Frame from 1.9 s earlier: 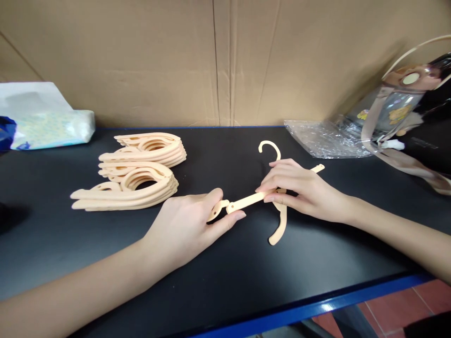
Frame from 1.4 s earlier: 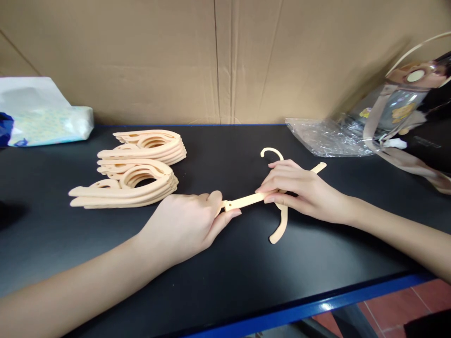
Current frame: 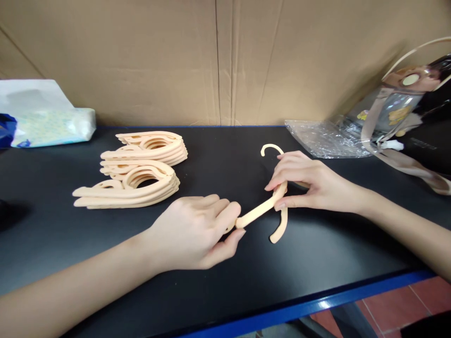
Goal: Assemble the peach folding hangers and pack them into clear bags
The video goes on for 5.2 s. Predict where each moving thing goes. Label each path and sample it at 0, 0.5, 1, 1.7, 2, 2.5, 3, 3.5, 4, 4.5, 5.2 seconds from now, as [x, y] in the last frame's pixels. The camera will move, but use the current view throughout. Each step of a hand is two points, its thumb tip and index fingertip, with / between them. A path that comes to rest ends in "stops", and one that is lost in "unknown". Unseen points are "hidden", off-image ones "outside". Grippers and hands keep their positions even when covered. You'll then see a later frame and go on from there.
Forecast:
peach folding hanger: [271, 200] [271, 192] [266, 191] [260, 189] [256, 194] [244, 191] [238, 193] [229, 177] [215, 180] [214, 182] [205, 186]
peach hanger arm piece: [283, 222] [283, 222] [283, 222] [283, 222] [283, 222] [283, 222] [283, 222] [291, 227] [300, 221] [288, 208] [283, 217]
left hand: [239, 225]/[228, 229] [222, 202]/[246, 207] [241, 219]/[248, 199] [229, 209]/[247, 203] [219, 198]/[236, 196] [239, 214]/[253, 201] [237, 207]/[221, 212] [214, 198]/[240, 189] [241, 223]/[250, 210] [237, 217]/[239, 218] [257, 253]/[227, 239]
right hand: [275, 209]/[270, 195] [278, 199]/[273, 182] [268, 199]/[263, 179] [270, 183]/[261, 179] [272, 185]/[259, 191] [270, 203]/[258, 207] [278, 201]/[269, 200] [283, 215]/[304, 203] [283, 190]/[272, 191] [285, 212]/[292, 214] [284, 226]/[281, 227]

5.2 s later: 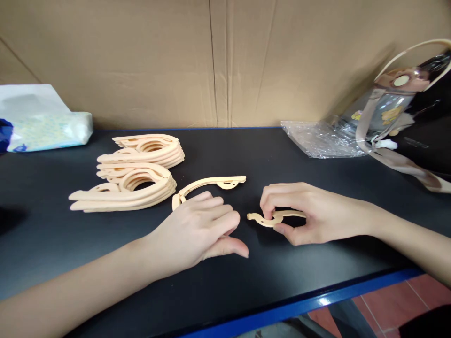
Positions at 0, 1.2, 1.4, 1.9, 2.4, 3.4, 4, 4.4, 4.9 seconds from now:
peach folding hanger: [201, 188] [197, 190] [193, 188] [189, 187] [189, 185] [192, 182] [194, 184] [199, 184] [220, 194]
peach hanger arm piece: [276, 218] [268, 212] [267, 212] [270, 213] [270, 207] [268, 210] [264, 215] [267, 223] [261, 197]
left hand: [251, 253]/[223, 240] [256, 286]/[230, 243] [254, 280]/[230, 241] [248, 239]/[235, 228] [238, 219]/[244, 212] [235, 216]/[246, 210] [239, 219]/[248, 217] [243, 227]/[249, 219] [232, 195]/[225, 181]
right hand: [279, 226]/[276, 228] [268, 220]/[273, 221] [270, 220]/[273, 221] [264, 225]/[266, 218] [260, 217]/[254, 216] [257, 227]/[257, 221] [255, 229]/[259, 225] [260, 240]/[257, 229] [274, 220]/[269, 228]

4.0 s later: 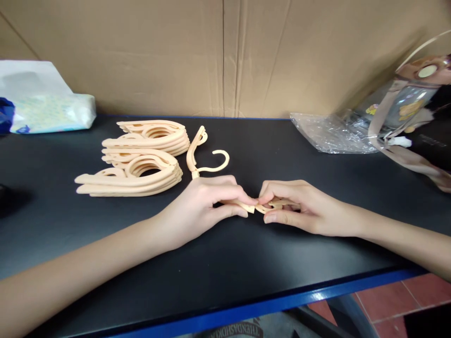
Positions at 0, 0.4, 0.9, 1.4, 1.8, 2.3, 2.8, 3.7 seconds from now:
peach folding hanger: [200, 172] [206, 173] [226, 184] [238, 185] [280, 206] [272, 216] [277, 208] [267, 190]
peach hanger arm piece: [273, 206] [274, 214] [269, 188] hidden hidden hidden hidden hidden
left hand: [246, 209]/[255, 208] [250, 217]/[256, 210] [239, 185]/[231, 171] [238, 188]/[239, 173] [231, 198]/[249, 181] [246, 235]/[260, 190] [254, 222]/[265, 189] [247, 208]/[250, 172]
right hand: [264, 220]/[266, 216] [268, 230]/[263, 220] [282, 211]/[276, 220] [274, 212]/[256, 198] [278, 172]/[271, 165] [274, 198]/[258, 188] [272, 221]/[271, 208] [269, 184]/[269, 186]

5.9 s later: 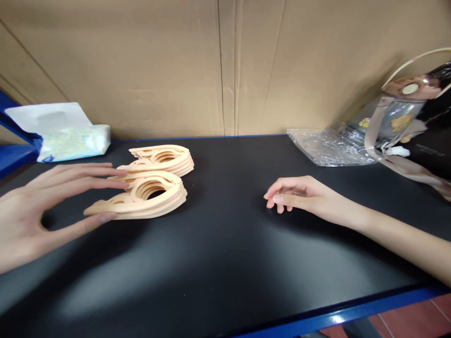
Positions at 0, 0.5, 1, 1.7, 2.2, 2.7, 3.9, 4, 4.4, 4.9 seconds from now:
clear plastic bag: [328, 147] [328, 147] [328, 147] [328, 147] [328, 147] [328, 147] [328, 147] [328, 147] [323, 143] [318, 147]
right hand: [271, 199]/[267, 203] [273, 201]/[267, 205] [273, 203]/[267, 207] [274, 206]/[267, 209] [274, 206]/[267, 211] [273, 211]/[265, 212] [254, 200]/[244, 181] [254, 201]/[244, 181] [305, 154]/[320, 152] [325, 136]/[326, 145]

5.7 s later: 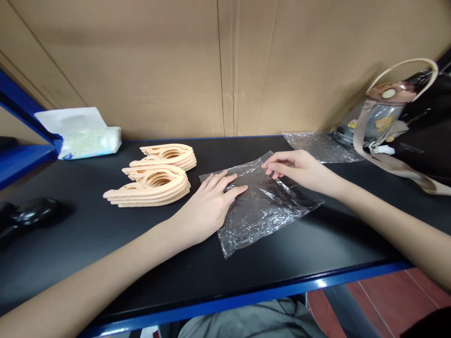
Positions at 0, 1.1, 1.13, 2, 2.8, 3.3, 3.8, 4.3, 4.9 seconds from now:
peach folding hanger: [150, 180] [150, 180] [150, 180] [150, 180] [150, 180] [150, 180] [147, 184] [146, 183] [259, 149]
clear plastic bag: [259, 202] [274, 207] [274, 207] [265, 207] [268, 223] stops
left hand: [231, 198]/[245, 189] [252, 252]/[250, 178] [253, 251]/[250, 178] [242, 188]/[231, 168] [240, 189]/[229, 171] [245, 197]/[241, 178] [245, 199]/[241, 181] [244, 198]/[243, 180] [247, 199]/[234, 175]
right hand: [267, 166]/[263, 171] [268, 198]/[254, 188] [267, 202]/[251, 188] [260, 225]/[241, 187] [282, 150]/[277, 150] [164, 195]/[176, 161] [153, 198]/[155, 163] [150, 191]/[154, 167] [270, 163]/[279, 144]

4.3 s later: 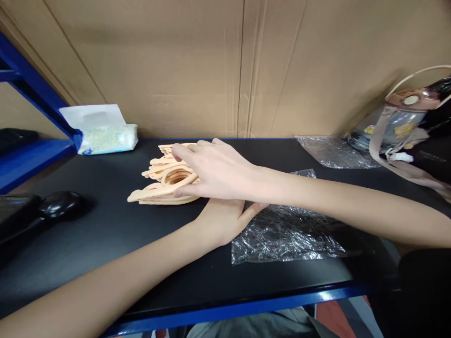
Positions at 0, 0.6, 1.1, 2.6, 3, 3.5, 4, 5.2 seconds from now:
peach folding hanger: [169, 180] [288, 151] [360, 193] [269, 186] [264, 190] stops
clear plastic bag: [289, 227] [289, 227] [289, 227] [293, 218] stops
peach folding hanger: hidden [174, 182] [174, 182] [174, 182] [174, 182] [174, 182] [174, 182] [275, 153]
left hand: [266, 200]/[261, 181] [268, 201]/[250, 176] stops
right hand: [175, 188]/[179, 165] [301, 165]/[309, 147] [379, 208]/[385, 192] [295, 189]/[313, 183] [296, 197]/[308, 187] [325, 161]/[329, 160] [194, 197]/[200, 167] [285, 171]/[297, 147]

